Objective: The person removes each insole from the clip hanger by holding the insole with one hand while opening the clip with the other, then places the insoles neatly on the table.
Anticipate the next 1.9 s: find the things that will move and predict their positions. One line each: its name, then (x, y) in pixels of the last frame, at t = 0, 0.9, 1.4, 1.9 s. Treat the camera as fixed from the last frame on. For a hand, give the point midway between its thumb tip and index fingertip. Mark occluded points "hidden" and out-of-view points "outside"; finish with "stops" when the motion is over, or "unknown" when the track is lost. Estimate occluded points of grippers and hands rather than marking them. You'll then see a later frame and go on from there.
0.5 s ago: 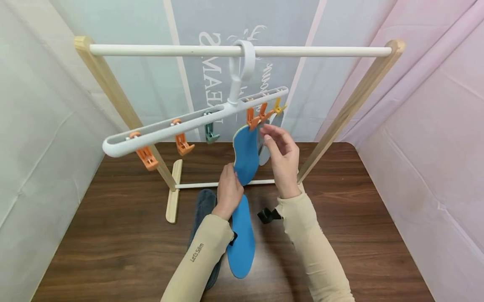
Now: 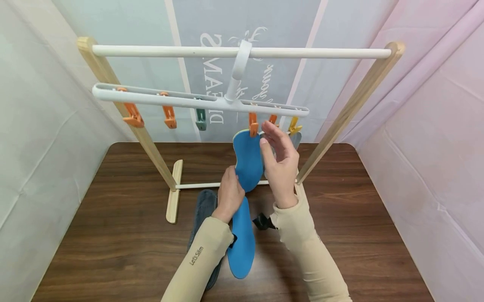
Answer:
blue insole: (249, 160) (251, 165) (252, 165) (253, 169)
left hand: (240, 173) (243, 177) (244, 177) (243, 182)
right hand: (268, 132) (258, 121) (257, 120) (262, 115)

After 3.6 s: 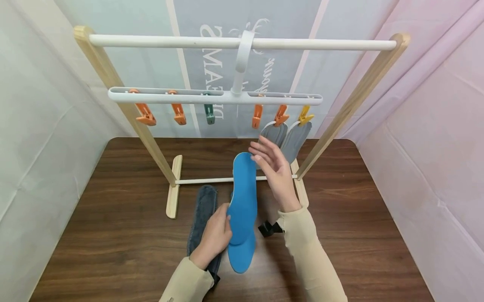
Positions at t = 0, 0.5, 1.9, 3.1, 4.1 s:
blue insole: (244, 199) (244, 218) (245, 226) (250, 234) (250, 234)
light gray insole: (271, 136) (271, 136) (271, 136) (271, 136) (274, 147)
left hand: (234, 213) (235, 227) (237, 235) (251, 186) (261, 160)
right hand: (265, 152) (268, 161) (282, 164) (291, 152) (294, 141)

